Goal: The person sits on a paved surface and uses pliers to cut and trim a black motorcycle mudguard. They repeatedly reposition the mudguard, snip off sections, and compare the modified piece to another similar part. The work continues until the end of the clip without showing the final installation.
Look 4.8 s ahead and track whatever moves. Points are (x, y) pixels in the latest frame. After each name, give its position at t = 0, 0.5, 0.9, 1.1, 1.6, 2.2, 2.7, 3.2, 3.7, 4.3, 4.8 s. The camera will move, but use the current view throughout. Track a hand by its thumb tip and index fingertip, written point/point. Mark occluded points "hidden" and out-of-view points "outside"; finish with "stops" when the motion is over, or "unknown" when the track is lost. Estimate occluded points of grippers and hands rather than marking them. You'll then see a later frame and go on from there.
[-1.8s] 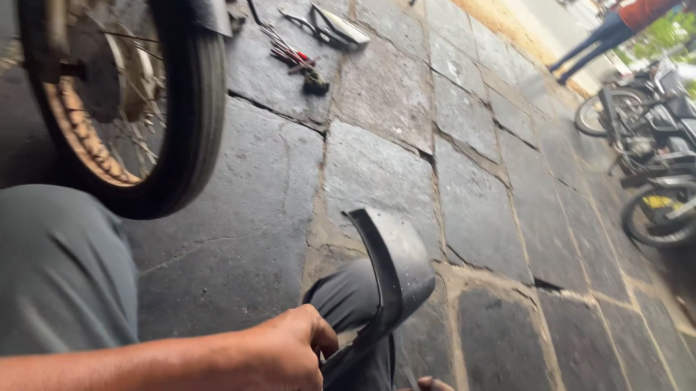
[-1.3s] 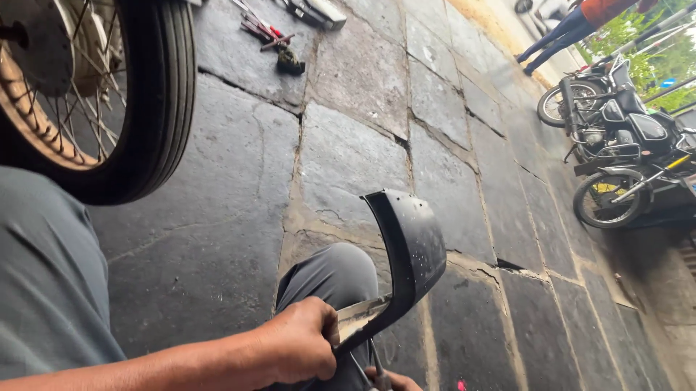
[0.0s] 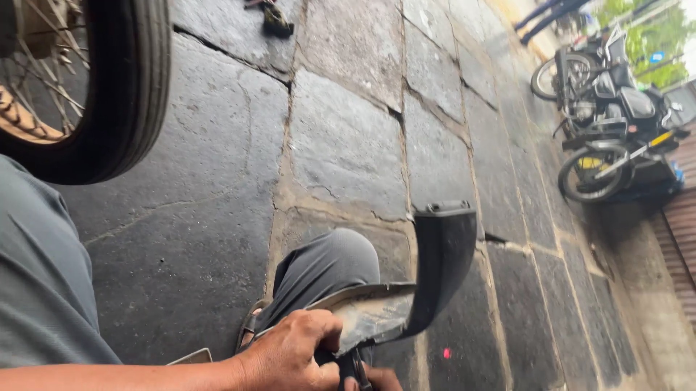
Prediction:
black plastic mudguard: (386, 313) (391, 319) (386, 314) (384, 315) (383, 312) (384, 307) (392, 302) (381, 285) (394, 292) (384, 283) (389, 286)
red-handled pliers: hidden (374, 389) (377, 390) (373, 386) (370, 385) (354, 373) (375, 382) (389, 365) (371, 368) (391, 364) (402, 361)
left hand: (341, 373)/(324, 353) (336, 366)/(330, 357) (335, 362)/(329, 354) (334, 363)/(327, 358) (332, 361)/(326, 357) (332, 356)/(328, 347) (337, 352)/(332, 344) (342, 334)/(341, 327) (341, 335)/(342, 335) (341, 328)/(349, 325) (344, 322)/(349, 322)

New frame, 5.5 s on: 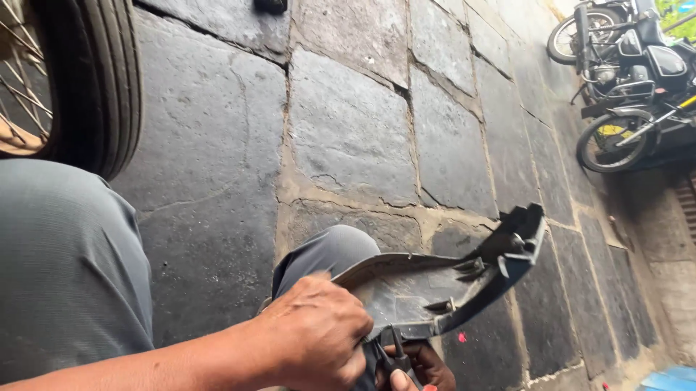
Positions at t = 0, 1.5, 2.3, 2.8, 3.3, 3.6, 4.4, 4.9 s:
black plastic mudguard: (402, 295) (377, 291) (376, 286) (378, 282) (374, 281) (375, 275) (379, 276) (376, 269)
red-handled pliers: (403, 367) (377, 362) (367, 354) (371, 358) (374, 355) stops
left hand: (350, 346)/(338, 342) (334, 339)/(322, 266) (332, 338)/(325, 270) (335, 331)/(322, 251) (337, 338)/(324, 266) (337, 330)/(321, 252) (337, 333)/(319, 251) (338, 327)/(319, 245)
right hand: (396, 366)/(390, 352) (362, 371)/(383, 335) (374, 342)/(383, 339) (366, 349)/(387, 329) (371, 356)/(384, 327) (369, 344)/(380, 343) (387, 341)/(385, 339) (384, 338)/(381, 328)

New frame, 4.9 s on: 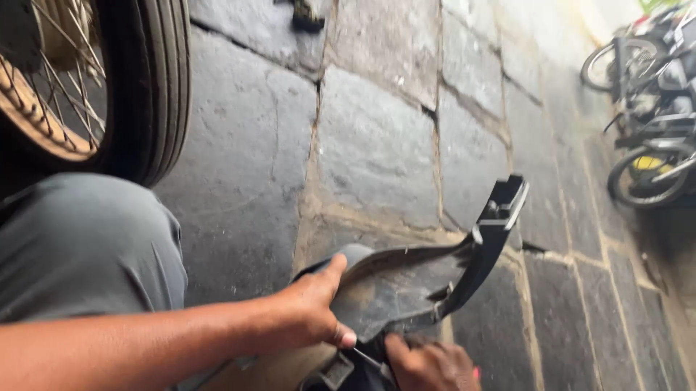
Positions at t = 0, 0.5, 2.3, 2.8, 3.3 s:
black plastic mudguard: (394, 290) (391, 282) (379, 292) (381, 287) (395, 300)
red-handled pliers: (385, 370) (412, 352) (396, 353) (400, 349) (407, 361)
left hand: (353, 345)/(339, 260) (353, 337)/(355, 281) (344, 344)/(351, 301) (347, 341)/(349, 300) (358, 356)/(361, 311)
right hand: (396, 359)/(394, 348) (391, 358)/(396, 324) (407, 336)/(397, 336) (410, 334)/(403, 342) (403, 358)/(413, 343)

